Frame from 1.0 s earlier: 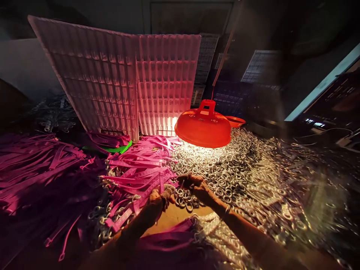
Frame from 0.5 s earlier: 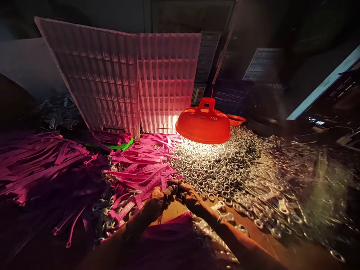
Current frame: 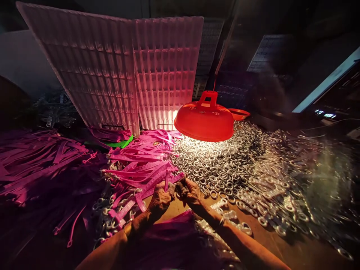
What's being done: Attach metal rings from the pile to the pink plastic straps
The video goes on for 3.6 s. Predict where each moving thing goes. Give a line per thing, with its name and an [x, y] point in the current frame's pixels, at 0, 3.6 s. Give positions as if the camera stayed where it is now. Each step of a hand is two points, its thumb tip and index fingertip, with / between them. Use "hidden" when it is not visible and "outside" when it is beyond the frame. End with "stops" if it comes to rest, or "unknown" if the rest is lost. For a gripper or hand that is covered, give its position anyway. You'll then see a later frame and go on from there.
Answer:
pink plastic strap: [167, 179] [142, 229]
left hand: [176, 185]/[173, 192] [194, 238]/[194, 253]
right hand: [178, 188]/[177, 187] [190, 253]/[191, 251]

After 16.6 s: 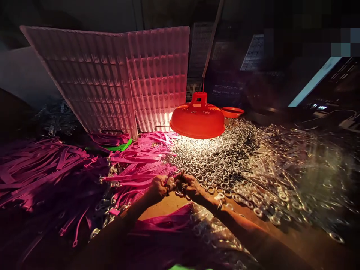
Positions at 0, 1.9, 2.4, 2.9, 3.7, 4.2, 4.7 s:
pink plastic strap: [166, 181] hidden hidden hidden hidden hidden [135, 221]
metal ring: [177, 182] [178, 184] [174, 173] [177, 173] [176, 178] [177, 192] hidden
right hand: [175, 181]/[175, 184] [178, 185]/[178, 187] [174, 170]/[175, 171] [177, 169]/[178, 173] [175, 177]/[176, 179] [174, 199]/[172, 189] [187, 246]/[182, 233]

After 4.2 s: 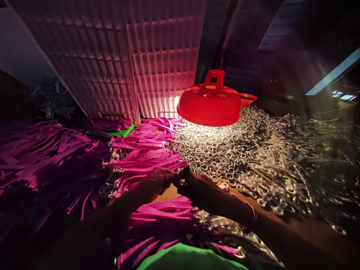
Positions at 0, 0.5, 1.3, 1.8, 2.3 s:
pink plastic strap: hidden [138, 207] [163, 191] hidden hidden
left hand: [181, 174]/[175, 183] [188, 225]/[191, 233] unknown
right hand: [179, 188]/[177, 177] [191, 233]/[185, 219] [200, 190]/[198, 196] [252, 192]/[247, 186] [285, 184]/[282, 183]

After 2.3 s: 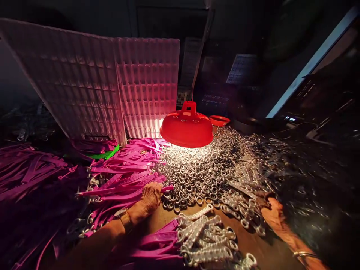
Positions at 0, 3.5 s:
pink plastic strap: [165, 189] [145, 220]
long beaded metal link: [243, 190] [152, 195]
left hand: [162, 194]/[164, 194] [155, 190]/[156, 200]
right hand: [260, 201]/[258, 200] [171, 170]/[172, 172]

